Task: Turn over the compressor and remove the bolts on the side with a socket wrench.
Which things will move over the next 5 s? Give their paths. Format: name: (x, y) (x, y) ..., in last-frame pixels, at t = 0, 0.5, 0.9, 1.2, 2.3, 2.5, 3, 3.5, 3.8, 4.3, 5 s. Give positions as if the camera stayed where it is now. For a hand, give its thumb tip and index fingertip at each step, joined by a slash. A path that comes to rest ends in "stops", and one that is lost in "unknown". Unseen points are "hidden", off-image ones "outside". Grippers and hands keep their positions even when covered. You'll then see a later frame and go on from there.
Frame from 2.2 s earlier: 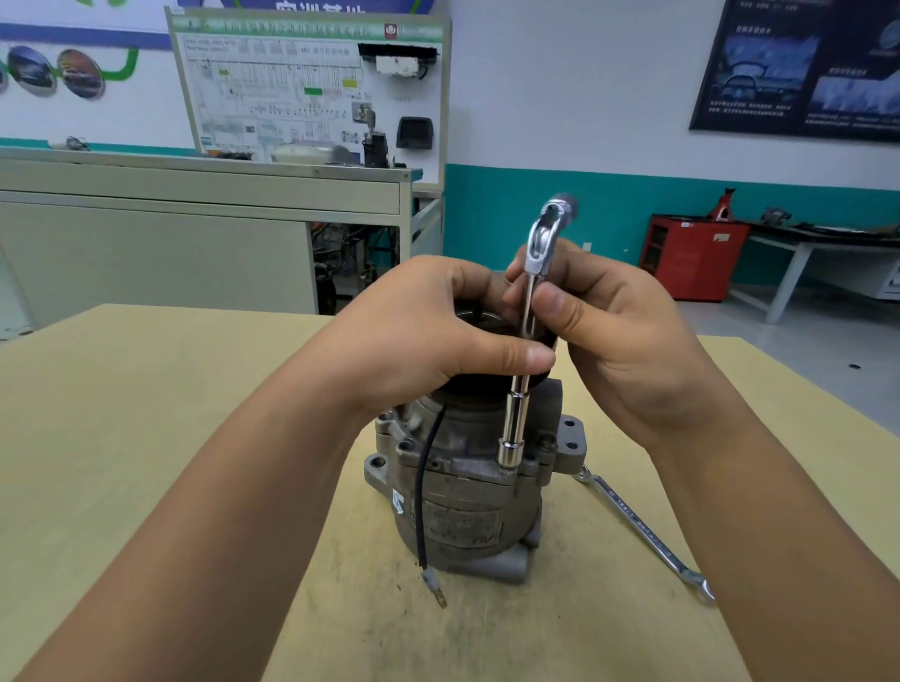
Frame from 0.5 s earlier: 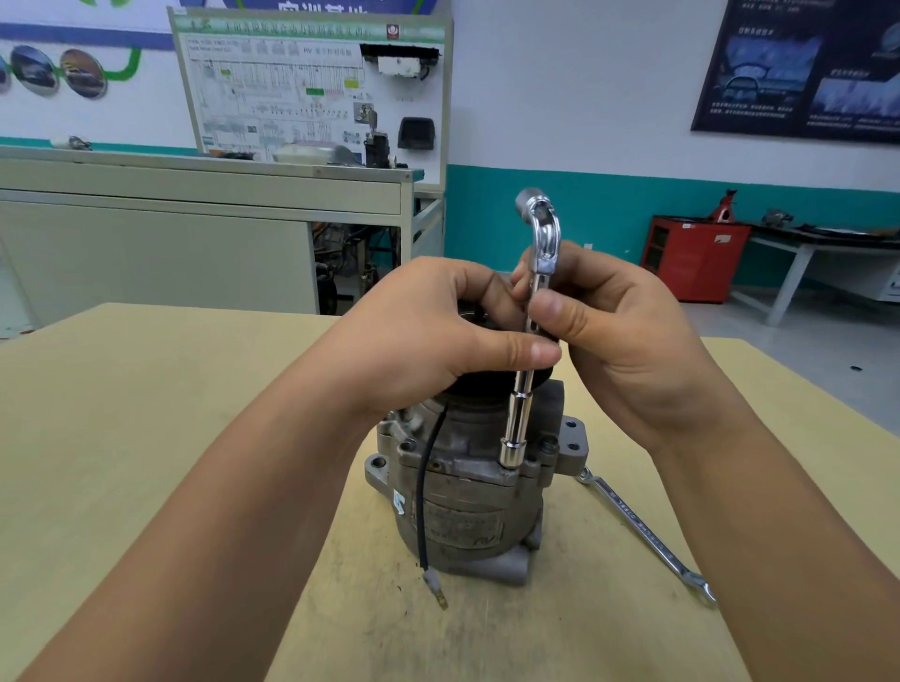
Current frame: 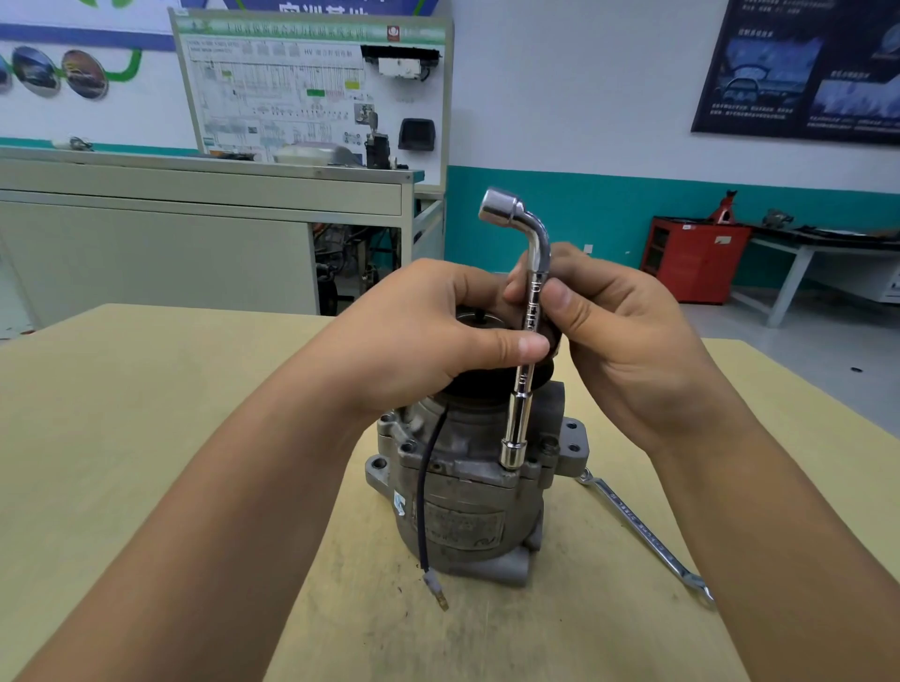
left hand: (559, 353)/(563, 337) (570, 356)/(517, 349) (555, 353)/(568, 333) (568, 356)/(529, 343) (557, 352)/(561, 334) (568, 355)/(532, 339) (549, 351)/(557, 334) (564, 363)/(541, 353) (554, 357)/(558, 339) (565, 366)/(535, 352) (580, 372)/(541, 346)

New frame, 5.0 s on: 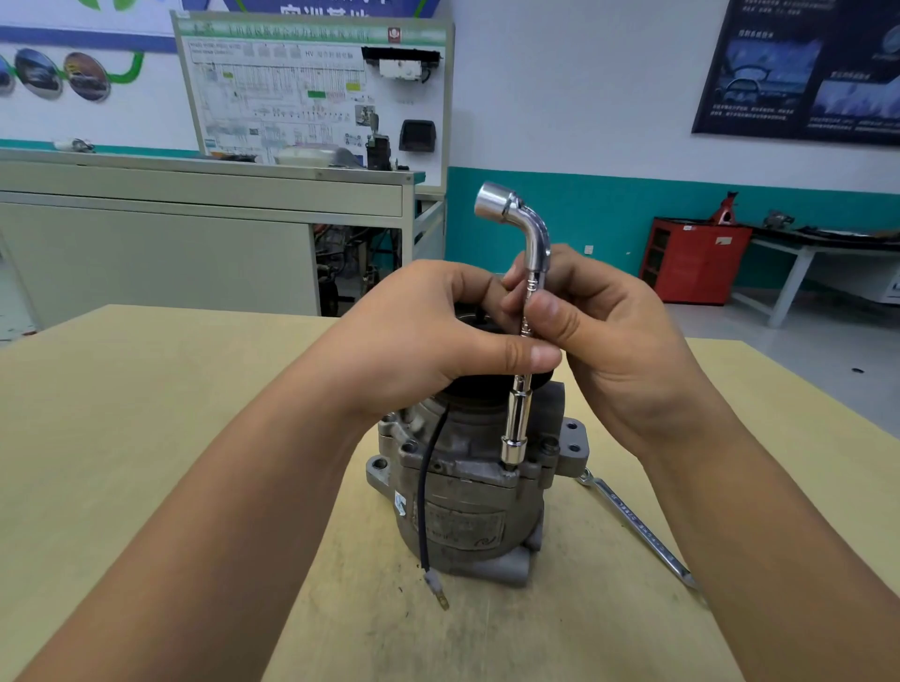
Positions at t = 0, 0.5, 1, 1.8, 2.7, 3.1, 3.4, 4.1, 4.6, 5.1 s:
left hand: (580, 372)/(541, 346) (562, 360)/(538, 347) (562, 360)/(556, 348) (571, 371)/(535, 345) (577, 370)/(532, 338) (556, 357)/(531, 349) (569, 367)/(522, 345) (555, 355)/(529, 352) (565, 360)/(531, 355) (556, 356)/(561, 337)
right hand: (532, 306)/(511, 307) (514, 309)/(495, 297) (528, 291)/(504, 305) (512, 309)/(499, 299) (515, 301)/(502, 285) (517, 295)/(494, 293) (511, 303)/(497, 293) (516, 290)/(499, 301) (527, 288)/(501, 292) (521, 299)/(513, 295)

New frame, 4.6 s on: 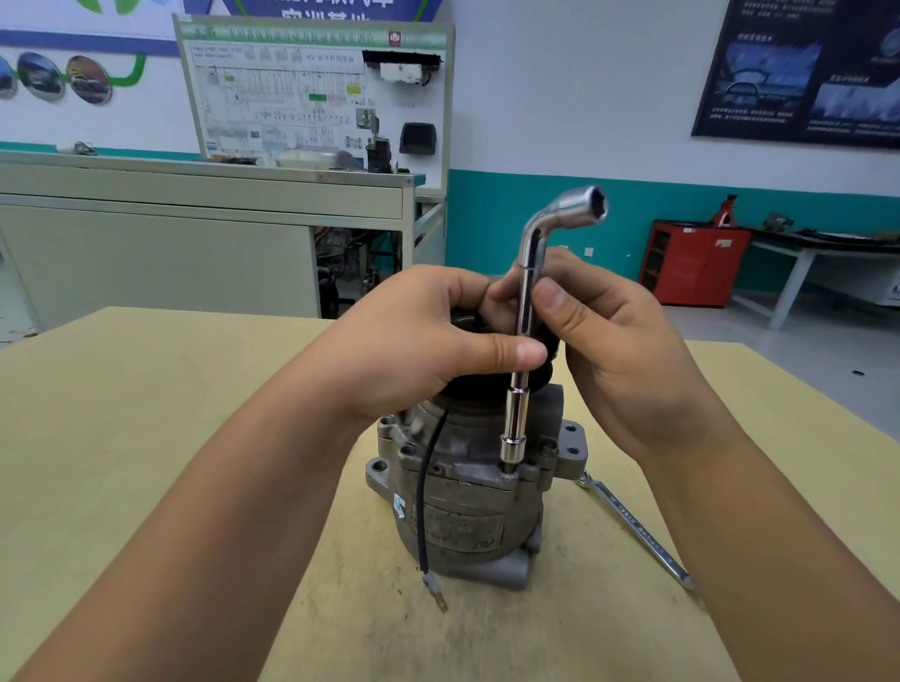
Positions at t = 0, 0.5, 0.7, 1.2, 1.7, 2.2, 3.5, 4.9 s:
left hand: (562, 362)/(529, 357) (554, 358)/(559, 339) (566, 364)/(539, 355) (553, 354)/(557, 340) (561, 367)/(529, 345) (569, 361)/(515, 340) (558, 360)/(540, 354) (565, 371)/(537, 356)
right hand: (525, 290)/(499, 295) (519, 301)/(511, 297) (521, 294)/(496, 303) (520, 301)/(508, 284) (536, 309)/(513, 283) (513, 301)/(493, 296) (533, 288)/(508, 297) (527, 297)/(506, 315)

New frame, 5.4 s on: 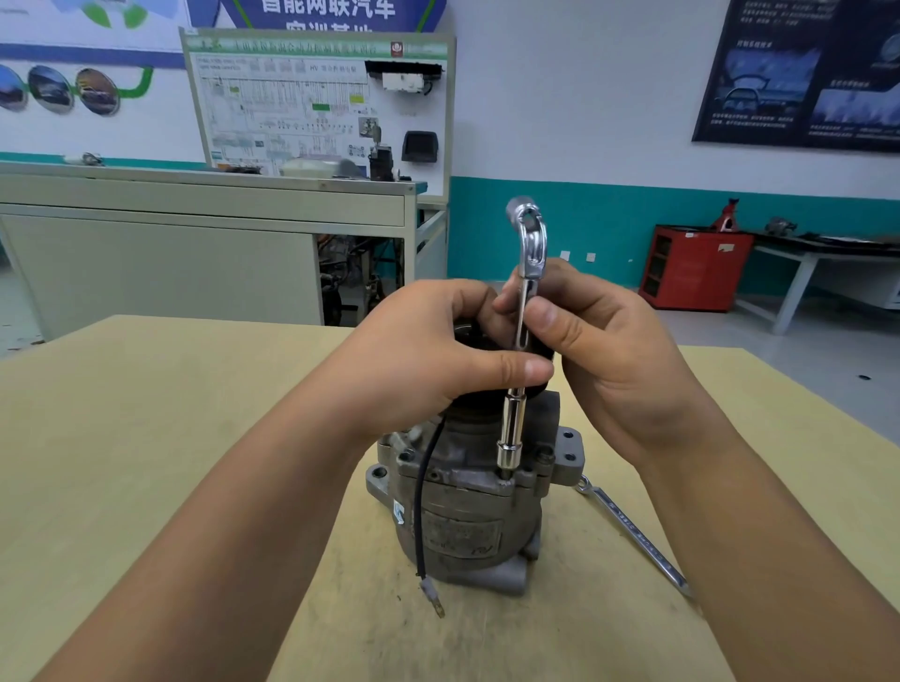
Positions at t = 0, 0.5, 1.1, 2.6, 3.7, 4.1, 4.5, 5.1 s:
L-shaped chrome socket wrench: (522, 336) (524, 334) (531, 337) (549, 332) (543, 335) (542, 337) (542, 337) (585, 305)
dark flanged hex bolt: (506, 474) (505, 472) (504, 473) hidden (246, 481) (233, 491) stops
left hand: (561, 374)/(509, 363) (560, 348)/(566, 340) (564, 360)/(535, 352) (510, 438)/(514, 430) (249, 463)/(251, 460) (241, 469)/(248, 464) (239, 469)/(249, 464) (543, 373)/(479, 275)
right hand: (518, 307)/(497, 309) (527, 300)/(499, 312) (531, 299)/(512, 317) (551, 287)/(528, 316) (555, 292)/(518, 320) (562, 292)/(517, 322) (559, 289)/(517, 320) (599, 270)/(566, 268)

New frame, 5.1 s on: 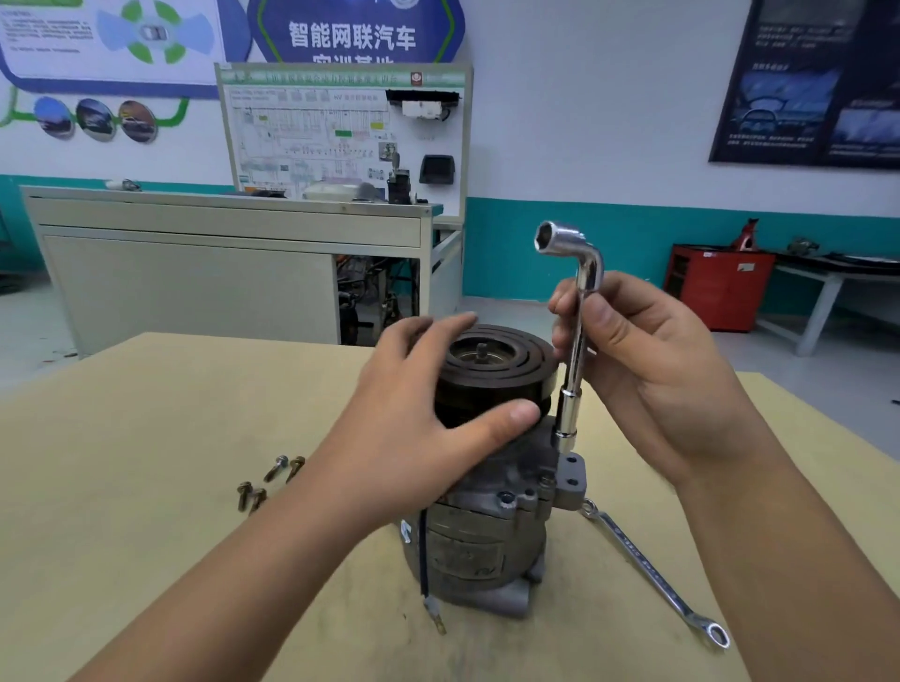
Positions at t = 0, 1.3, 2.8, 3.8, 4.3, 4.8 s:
L-shaped chrome socket wrench: (579, 340) (556, 366) (554, 403) (655, 303) (668, 564) (642, 536)
left hand: (540, 403)/(485, 306) (520, 459)/(412, 313) (512, 446)/(414, 321) (512, 446)/(412, 324) (508, 445)/(413, 326) (511, 437)/(411, 325)
right hand: (592, 308)/(562, 306) (539, 283)/(508, 257) (507, 224)/(525, 288) (660, 170)/(637, 234) (578, 445)/(578, 488) (559, 444)/(550, 480)

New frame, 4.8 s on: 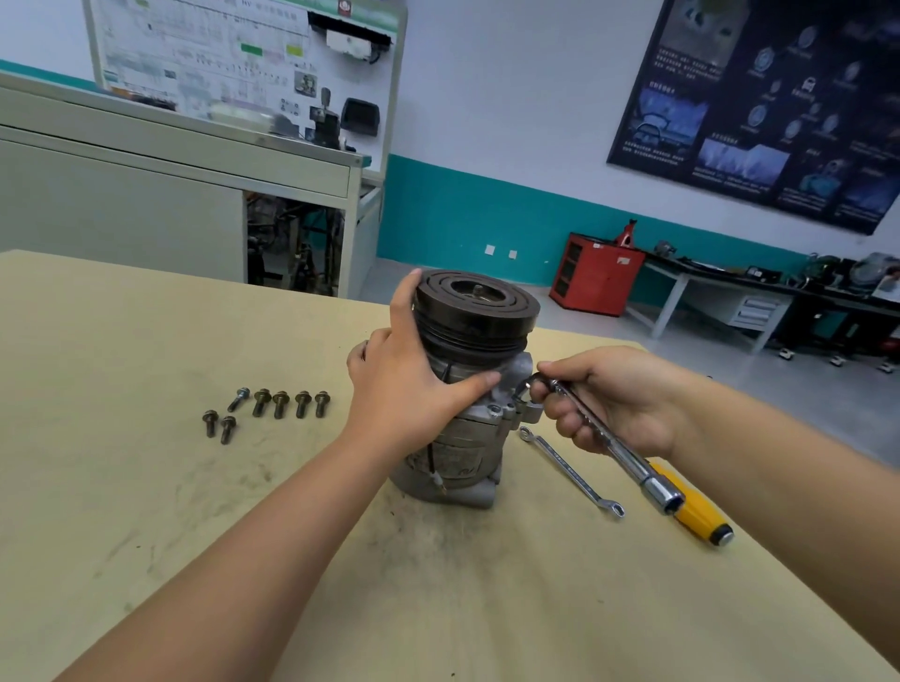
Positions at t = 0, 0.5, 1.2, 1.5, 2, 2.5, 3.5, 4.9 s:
L-shaped chrome socket wrench: (598, 429) (594, 383) (612, 414) (624, 412) (620, 421) (611, 393) (585, 383) (564, 367)
left hand: (496, 364)/(421, 263) (495, 362)/(421, 263) (493, 361)/(417, 268) (497, 360)/(420, 269) (500, 365)/(413, 263) (497, 367)/(413, 271) (490, 365)/(435, 334) (389, 322)/(401, 360)
right hand: (536, 369)/(537, 391) (520, 359)/(530, 384) (528, 387)/(548, 405) (539, 397)/(561, 402) (553, 388)/(553, 406) (565, 397)/(563, 399) (553, 395)/(607, 420) (571, 381)/(586, 400)

